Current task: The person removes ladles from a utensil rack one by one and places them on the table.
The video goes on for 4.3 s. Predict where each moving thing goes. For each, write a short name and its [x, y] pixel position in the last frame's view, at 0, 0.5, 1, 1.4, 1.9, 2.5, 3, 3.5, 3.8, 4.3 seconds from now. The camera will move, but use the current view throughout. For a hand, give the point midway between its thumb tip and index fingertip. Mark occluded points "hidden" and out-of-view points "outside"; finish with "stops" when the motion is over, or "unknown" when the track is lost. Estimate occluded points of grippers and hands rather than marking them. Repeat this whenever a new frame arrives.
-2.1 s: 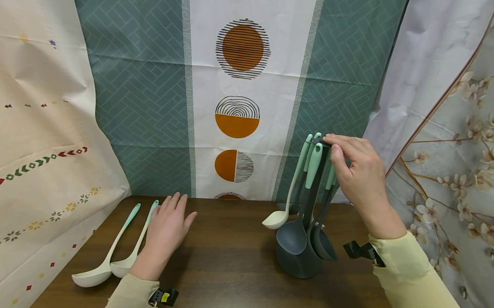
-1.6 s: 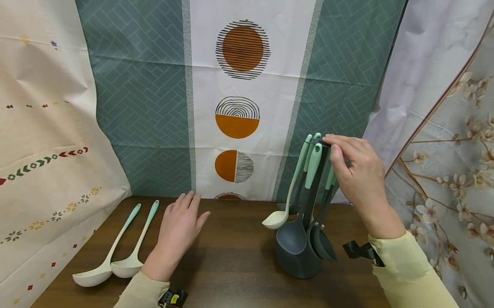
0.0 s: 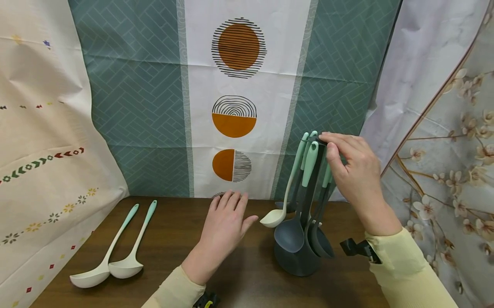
left hand: [250, 208] [268, 210] [288, 211] [295, 211] [299, 210] [300, 212] [300, 213] [299, 215] stops

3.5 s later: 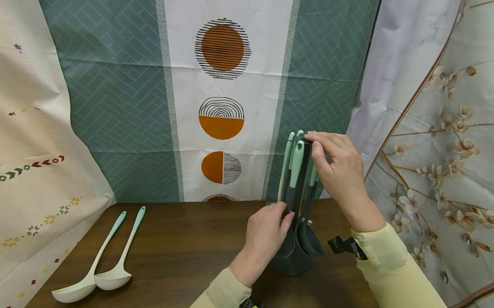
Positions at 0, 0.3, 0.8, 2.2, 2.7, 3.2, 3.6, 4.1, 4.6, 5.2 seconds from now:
dark grey ladle with mint handle: [290, 205] [289, 205] [288, 205] [271, 206] [255, 208] [240, 207] [228, 209] [216, 212] [200, 213] [192, 217]
left hand: [289, 215] [288, 216] [287, 217] [270, 219] [254, 220] [239, 220] [227, 220] [213, 224] [197, 225] [189, 226]

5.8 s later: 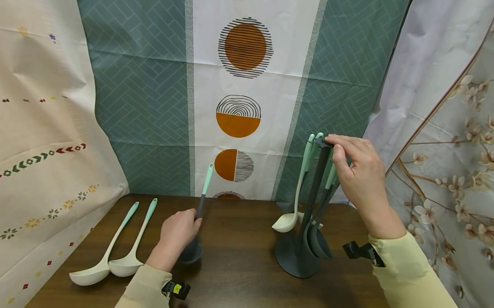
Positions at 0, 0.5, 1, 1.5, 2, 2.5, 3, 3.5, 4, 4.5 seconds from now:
dark grey ladle with mint handle: [199, 215] [193, 218] [187, 221] [180, 223] [174, 226] [170, 227] [167, 228] [166, 228] [165, 230] [162, 230]
left hand: [195, 224] [190, 226] [183, 229] [176, 230] [169, 231] [165, 233] [163, 233] [162, 234] stops

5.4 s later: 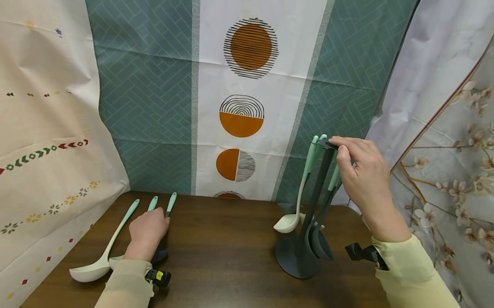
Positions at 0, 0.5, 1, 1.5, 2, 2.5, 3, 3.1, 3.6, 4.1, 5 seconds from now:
dark grey utensil rack with hanging ladles: [311, 210] [310, 209] [308, 208] [308, 207] [309, 205] [307, 204] stops
left hand: [161, 222] [170, 213] [183, 212] [203, 208] [231, 210] [255, 207] [278, 205] [282, 205] [290, 206] [294, 209] [302, 215]
right hand: [334, 142] [324, 143] [324, 143] [324, 143] [327, 143] [328, 143] [328, 142] [328, 142] [319, 143] [318, 141] [322, 141]

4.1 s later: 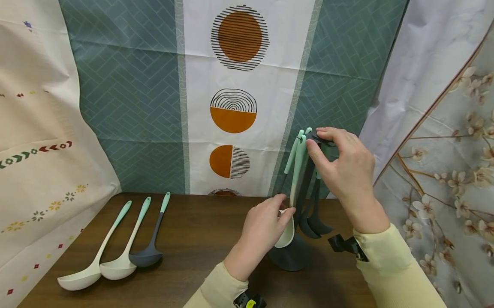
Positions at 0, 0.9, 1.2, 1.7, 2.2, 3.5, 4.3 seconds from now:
cream ladle with mint handle: [293, 194] [297, 195] [295, 197] [294, 199] [293, 203] [268, 199] [255, 199]
left hand: [289, 207] [298, 213] [295, 213] [297, 215] [294, 219] [271, 214] [259, 214]
right hand: [312, 136] [317, 136] [316, 135] [320, 135] [323, 135] [332, 136] [337, 135]

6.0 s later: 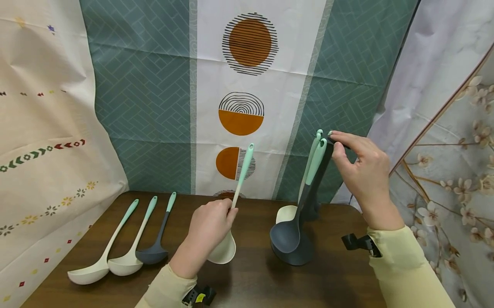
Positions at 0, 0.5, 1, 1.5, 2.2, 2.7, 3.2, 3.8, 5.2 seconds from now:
cream ladle with mint handle: [234, 204] [227, 207] [219, 210] [211, 214] [199, 216] [194, 218] [192, 220] [190, 223] [188, 227]
left hand: [231, 214] [224, 216] [216, 217] [207, 220] [195, 221] [190, 225] [188, 226] [187, 229] [186, 233]

